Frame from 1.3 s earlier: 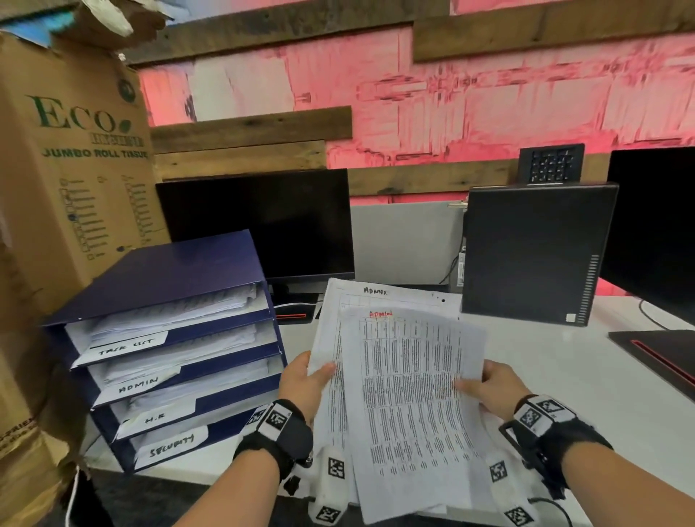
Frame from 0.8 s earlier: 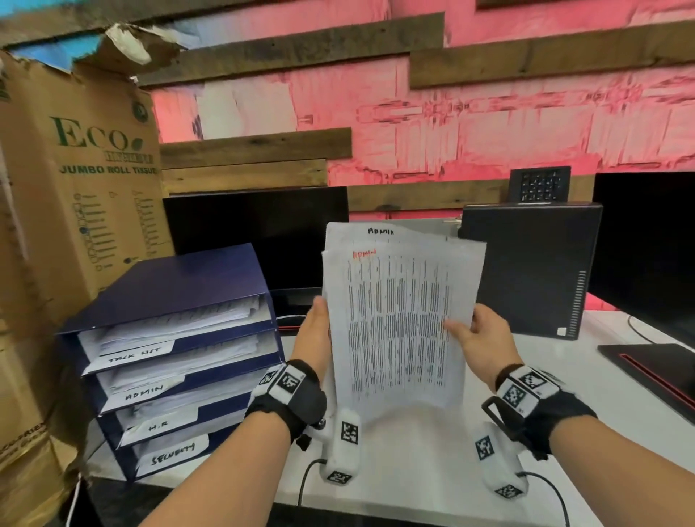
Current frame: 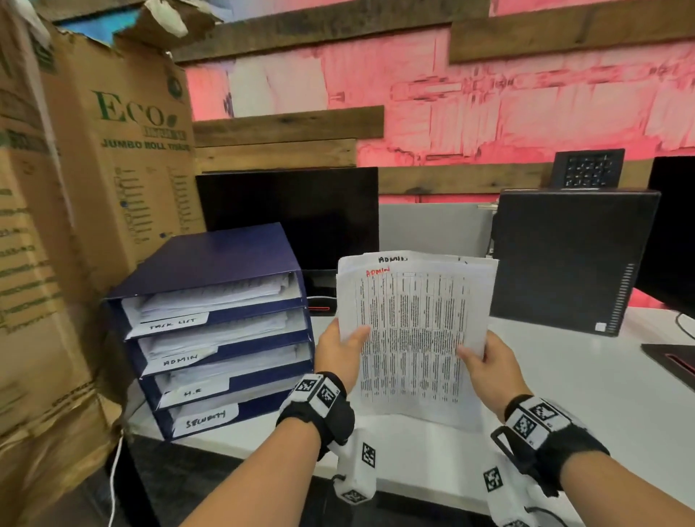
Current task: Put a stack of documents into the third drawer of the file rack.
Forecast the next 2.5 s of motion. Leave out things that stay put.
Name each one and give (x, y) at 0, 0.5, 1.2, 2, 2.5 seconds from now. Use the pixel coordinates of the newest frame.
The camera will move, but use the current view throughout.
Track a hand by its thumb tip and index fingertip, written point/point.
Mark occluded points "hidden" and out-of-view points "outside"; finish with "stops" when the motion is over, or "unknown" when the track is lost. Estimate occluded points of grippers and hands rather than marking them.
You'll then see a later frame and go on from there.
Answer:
stack of printed documents: (415, 339) (348, 358) (229, 393) (221, 334) (230, 332)
left hand: (363, 330)/(360, 317) (289, 358)/(290, 357) (162, 378)/(165, 398) (175, 356)/(172, 365) (185, 353)/(191, 339)
right hand: (461, 348)/(459, 334) (399, 362)/(394, 346) (292, 375)/(282, 379) (273, 326)/(283, 325) (271, 333)/(277, 329)

